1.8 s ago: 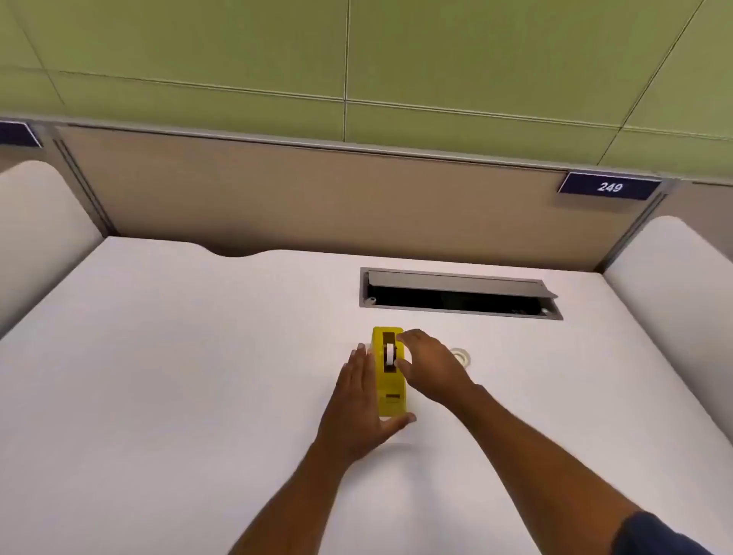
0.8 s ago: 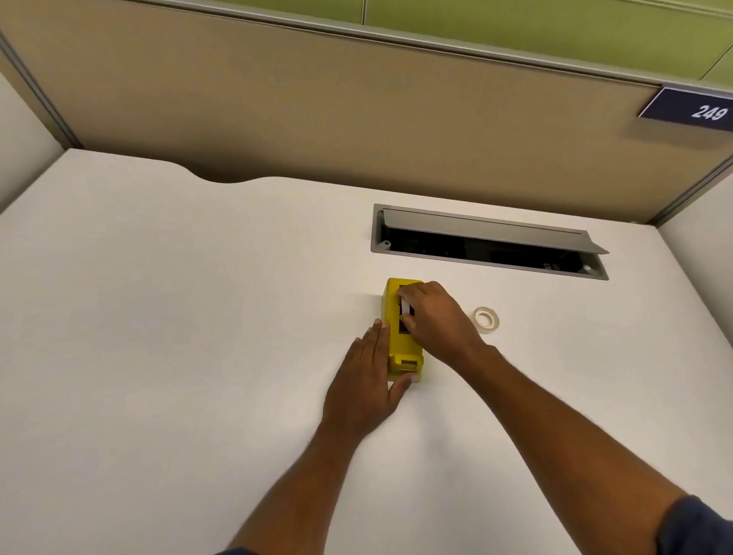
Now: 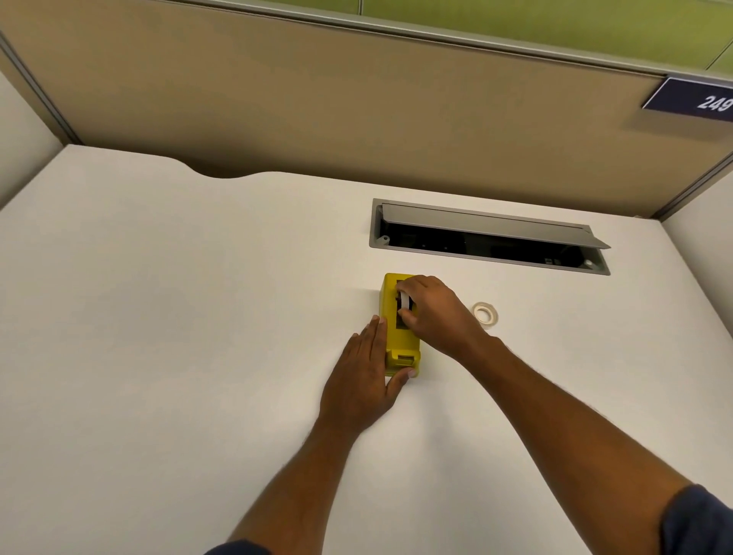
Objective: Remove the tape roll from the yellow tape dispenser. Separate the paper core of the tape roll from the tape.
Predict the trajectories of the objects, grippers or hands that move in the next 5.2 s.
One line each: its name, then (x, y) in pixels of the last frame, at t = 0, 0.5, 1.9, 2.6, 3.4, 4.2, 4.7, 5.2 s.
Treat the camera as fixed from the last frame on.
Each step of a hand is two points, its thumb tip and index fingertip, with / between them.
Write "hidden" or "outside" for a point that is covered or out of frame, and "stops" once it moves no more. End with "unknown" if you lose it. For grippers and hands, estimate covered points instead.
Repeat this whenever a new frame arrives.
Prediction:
thin white tape core ring: (404, 301) (407, 300) (526, 313) (502, 289) (521, 291) stops
black plastic spindle: hidden hidden (535, 312) (665, 359) (708, 489) (583, 314) (521, 300) (488, 292)
left hand: (412, 368)/(383, 318) (413, 367)/(382, 317) (542, 334)/(518, 296) (530, 304)/(505, 262) (525, 300)/(521, 272) (580, 314)/(586, 297) (521, 300)/(524, 281) (495, 293)/(491, 277)
right hand: (396, 309)/(399, 282) (398, 306)/(401, 281) (554, 345)/(551, 305) (702, 396)/(723, 368) (718, 521)/(729, 498) (602, 324)/(606, 307) (539, 311)/(539, 296) (511, 325)/(519, 305)

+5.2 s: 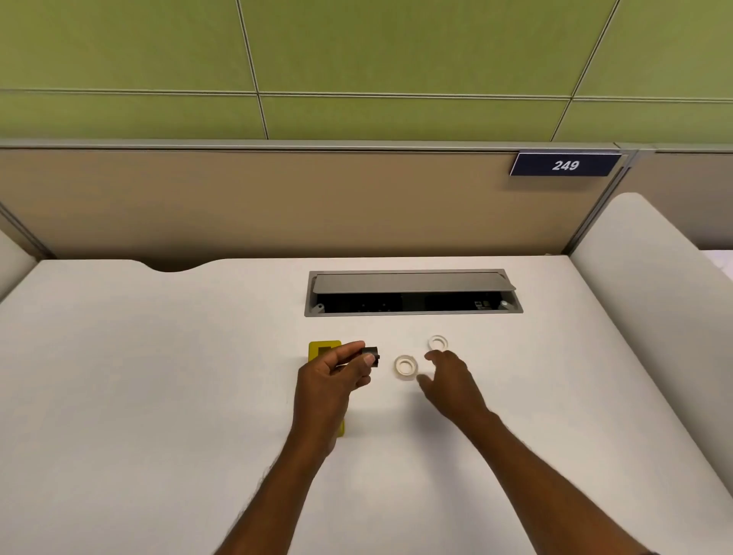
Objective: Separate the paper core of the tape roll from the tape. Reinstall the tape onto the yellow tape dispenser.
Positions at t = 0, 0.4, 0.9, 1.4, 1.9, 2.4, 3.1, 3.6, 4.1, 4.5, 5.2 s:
black plastic spindle: (370, 356) (348, 354) (355, 347) (346, 358) (321, 371) hidden hidden hidden hidden hidden hidden
cream roll of clear tape: (405, 366) (393, 360) (369, 349) (354, 361) (330, 374) (316, 372) (323, 361) (324, 357) (320, 359) (321, 360) (318, 365)
left hand: (368, 358)/(364, 345) (350, 361)/(343, 342) (350, 349)/(349, 335) (343, 360)/(341, 343) (324, 373)/(323, 357) (304, 383)/(310, 367) (311, 384)/(291, 354) (333, 431)/(299, 378) (335, 425)/(304, 382) stops
right hand: (420, 376)/(428, 356) (403, 373)/(406, 356) (369, 346)/(364, 340) (354, 348)/(341, 354) (327, 362)/(316, 364) (312, 374)/(305, 384) (322, 355)/(323, 359) (322, 347)/(325, 355) (320, 349)/(325, 353) (317, 351)/(329, 344) (316, 356)/(323, 359)

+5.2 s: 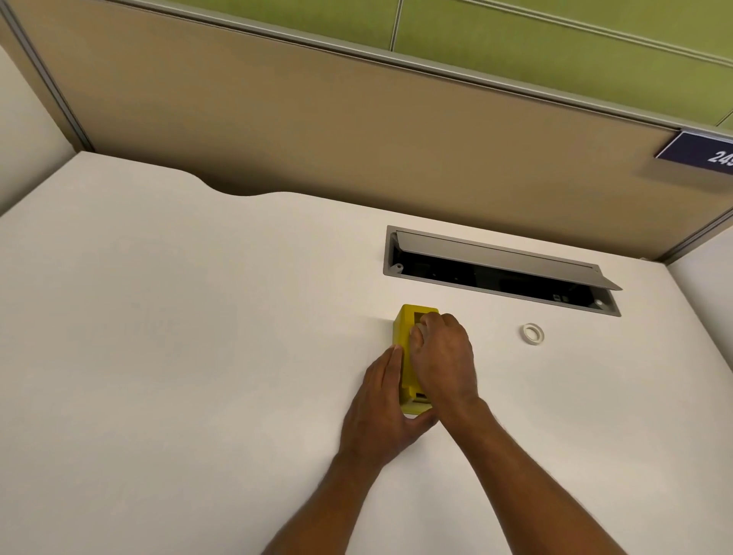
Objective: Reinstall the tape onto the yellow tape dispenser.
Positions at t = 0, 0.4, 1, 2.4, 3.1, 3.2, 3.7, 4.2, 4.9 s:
left hand: (446, 408)/(401, 351) (397, 358)/(386, 324) (421, 341)/(416, 317) (424, 345)/(421, 319) (424, 344)/(420, 319) (423, 344)/(419, 319) (425, 347)/(411, 312) (426, 347)/(411, 311) (421, 341)/(412, 312)
right hand: (420, 321)/(422, 326) (427, 340)/(426, 318) (425, 338)/(421, 332) (420, 322)/(419, 325) (419, 318)/(421, 322) (418, 317)/(421, 321) (419, 327)/(417, 319) (419, 331)/(416, 325) (419, 322)/(416, 326)

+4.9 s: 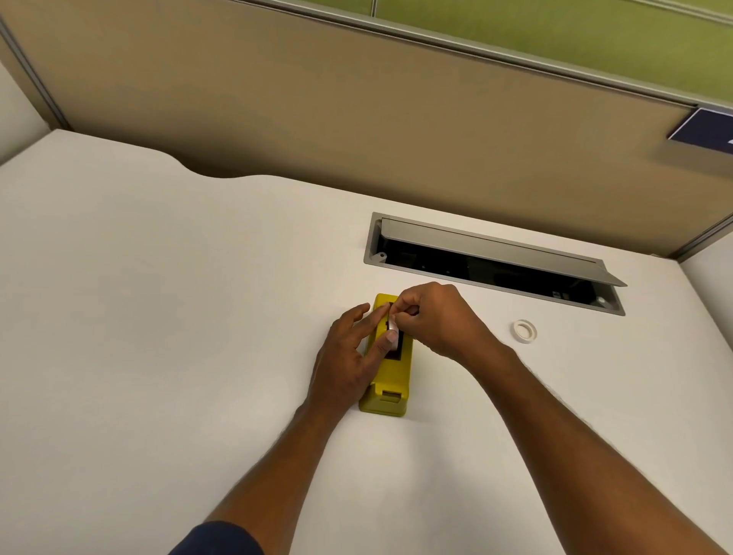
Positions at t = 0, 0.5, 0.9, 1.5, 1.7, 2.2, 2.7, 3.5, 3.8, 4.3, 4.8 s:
right hand: (392, 312)/(389, 316) (391, 305)/(389, 312) (398, 298)/(394, 303) (400, 295)/(395, 299) (401, 293)/(394, 297) (399, 290)/(391, 293) (404, 285)/(398, 285) (403, 283)/(400, 281) (406, 282)/(401, 280) (407, 282)/(403, 281) (414, 285)/(409, 281)

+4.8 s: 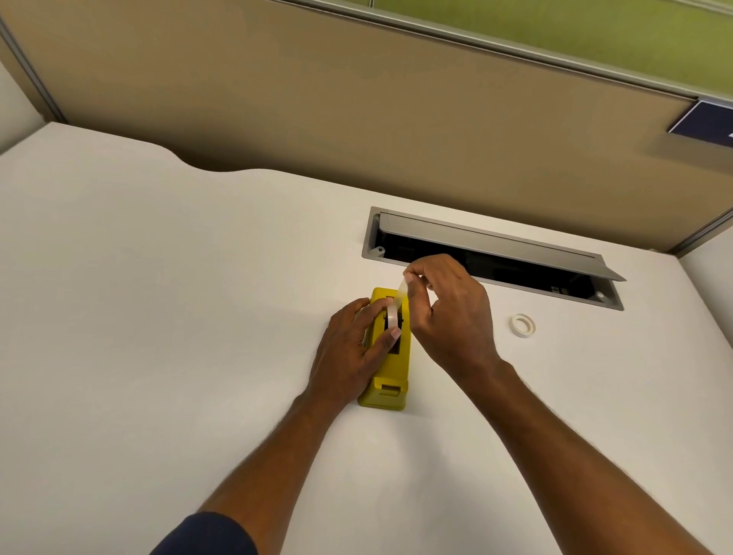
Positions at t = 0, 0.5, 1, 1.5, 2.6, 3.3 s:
left hand: (393, 327)/(386, 296) (396, 333)/(385, 296) (372, 326)/(382, 297) (387, 328)/(383, 297) (389, 326)/(382, 294) (366, 350)/(348, 314)
right hand: (412, 278)/(407, 274) (405, 313)/(401, 309) (399, 375)/(396, 371) (391, 404)/(389, 392) (386, 410)/(388, 397) (420, 407)/(436, 369)

